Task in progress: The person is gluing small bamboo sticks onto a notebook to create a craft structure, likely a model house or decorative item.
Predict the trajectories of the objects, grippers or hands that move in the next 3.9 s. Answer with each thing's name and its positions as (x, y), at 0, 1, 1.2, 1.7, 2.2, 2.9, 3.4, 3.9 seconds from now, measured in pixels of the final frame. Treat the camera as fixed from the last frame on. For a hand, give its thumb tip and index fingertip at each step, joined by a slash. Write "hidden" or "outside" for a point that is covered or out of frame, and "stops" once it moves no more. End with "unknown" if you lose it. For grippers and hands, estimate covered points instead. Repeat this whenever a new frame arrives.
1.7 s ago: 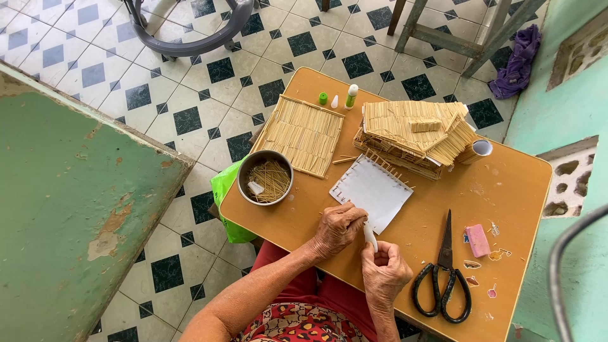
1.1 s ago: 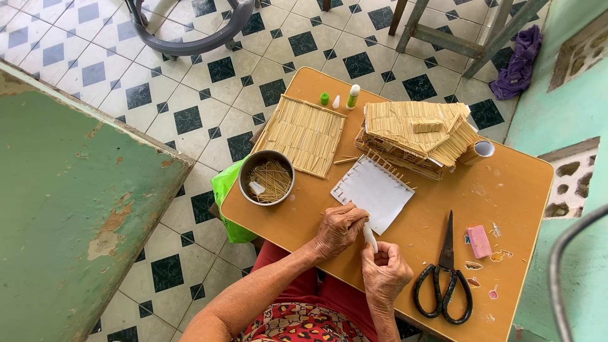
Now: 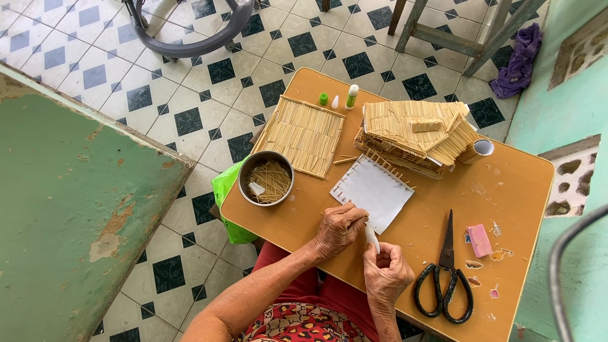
small white glue bottle: (372, 237) (370, 237) (370, 237) (370, 236) (375, 237) (382, 232) (382, 229) (383, 225)
right hand: (373, 244)/(377, 250) (373, 242)/(374, 249) (373, 242)/(374, 249) (372, 242)/(375, 248) (377, 245)/(382, 248) (389, 240)/(395, 232) (391, 234)/(395, 226) (391, 229)/(394, 221)

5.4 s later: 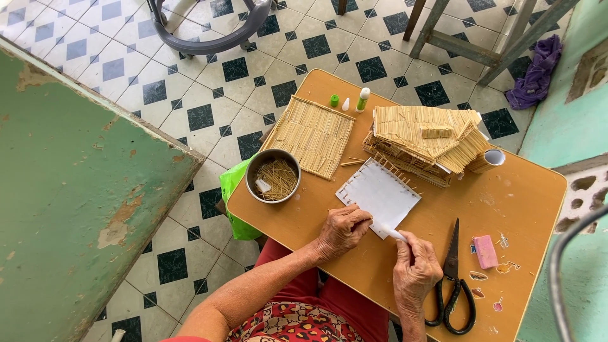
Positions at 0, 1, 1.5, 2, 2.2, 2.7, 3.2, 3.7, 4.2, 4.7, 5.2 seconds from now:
small white glue bottle: (391, 233) (385, 233) (381, 236) (376, 238) (377, 238) (377, 238) (377, 239) (377, 238) (378, 241) (413, 255) (421, 236)
right hand: (400, 238)/(405, 231) (391, 238)/(398, 232) (387, 242)/(392, 240) (382, 246)/(384, 247) (383, 247)/(385, 248) (383, 246)/(385, 247) (383, 246)/(385, 248) (382, 246)/(385, 247) (383, 248)/(386, 251) (414, 265)/(422, 261) (418, 244)/(427, 246)

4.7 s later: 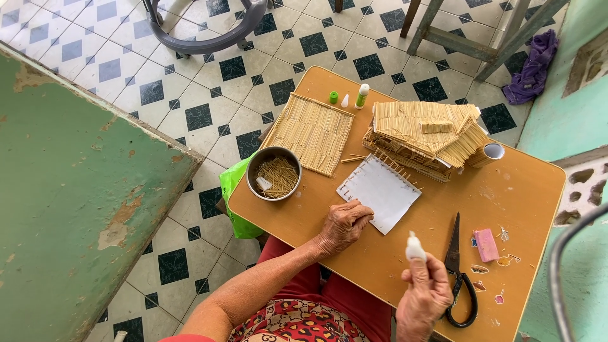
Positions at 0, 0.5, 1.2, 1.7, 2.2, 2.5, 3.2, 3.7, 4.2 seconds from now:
small white glue bottle: (415, 250) (422, 231) (428, 235) stops
right hand: (416, 260)/(424, 255) (420, 239)/(428, 241) (422, 239)/(433, 242) (421, 238)/(434, 241) (429, 243)/(449, 249) (386, 236)/(391, 233) (372, 211)/(376, 211) stops

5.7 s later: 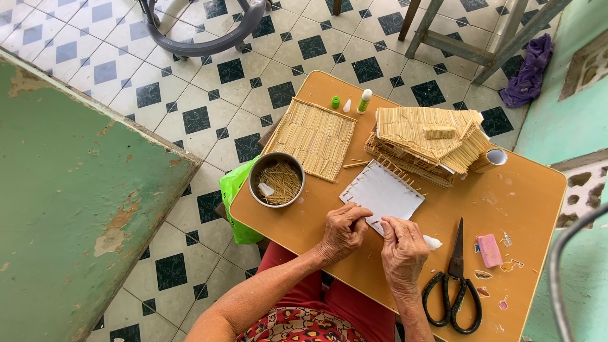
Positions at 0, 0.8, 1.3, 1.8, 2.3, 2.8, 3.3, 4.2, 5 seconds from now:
thin bamboo stick: hidden hidden (338, 228) (338, 228) (338, 228) (338, 228) (334, 232) (341, 238) (345, 244)
left hand: (361, 216)/(371, 213) (362, 214)/(371, 211) (365, 248)/(377, 246) (366, 270)/(379, 269) (357, 268)/(368, 267) (317, 247)/(326, 238) (323, 237)/(325, 232) (333, 231)/(332, 234) (336, 236)/(335, 230)
right hand: (383, 221)/(385, 217) (400, 243)/(402, 239) (497, 254)/(507, 252) (478, 257)/(501, 258) (487, 260)/(510, 257) (357, 260)/(366, 243) (340, 235)/(342, 227) (345, 239)/(348, 236) (354, 254)/(355, 250)

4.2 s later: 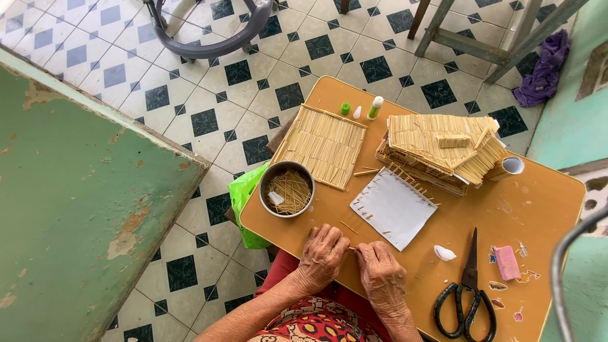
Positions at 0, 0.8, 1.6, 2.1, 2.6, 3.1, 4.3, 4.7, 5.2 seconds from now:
thin bamboo stick: (352, 249) (357, 257) (497, 219) (497, 219) (494, 220) (493, 217) (439, 273) (386, 264) (381, 261)
left hand: (344, 242)/(343, 244) (347, 248)/(347, 241) (346, 243)/(346, 243) (345, 243)/(346, 244) (345, 243)/(347, 244) (342, 244)/(346, 244) (401, 271)/(402, 264) (389, 272)/(389, 272) (385, 270)/(383, 274)
right hand: (357, 249)/(360, 246) (366, 265)/(367, 262) (511, 227)/(512, 229) (511, 230)/(510, 230) (506, 228)/(507, 230) (507, 226)/(507, 228) (444, 287)/(442, 287) (391, 279)/(392, 285) (386, 280)/(388, 280)

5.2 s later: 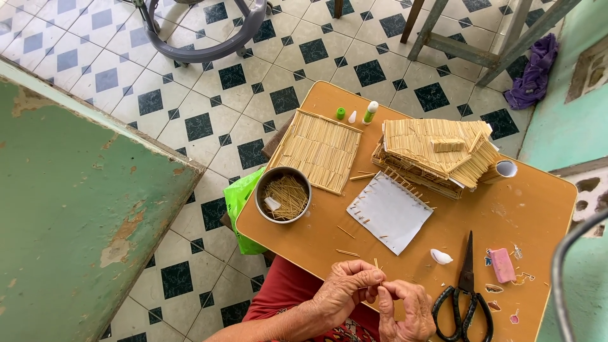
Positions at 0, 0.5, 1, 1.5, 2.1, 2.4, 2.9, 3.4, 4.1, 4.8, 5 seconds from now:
thin bamboo stick: (377, 266) (385, 278) (386, 277) (400, 268) (393, 243) (392, 241) (389, 242) (387, 242) hidden hidden hidden
left hand: (381, 275)/(380, 279) (386, 279)/(383, 281) (386, 279)/(384, 287) (391, 295)/(392, 305) (379, 303)/(385, 289) (378, 300)/(383, 289) (374, 279)/(379, 260) (369, 266)/(382, 241) (372, 261)/(383, 238) stops
right hand: (382, 285)/(384, 285) (390, 290)/(394, 295) (388, 291)/(395, 288) (410, 273)/(411, 272) (400, 243)/(400, 246) (398, 240)/(399, 243) (394, 239)/(397, 240) (391, 242)/(393, 239) stops

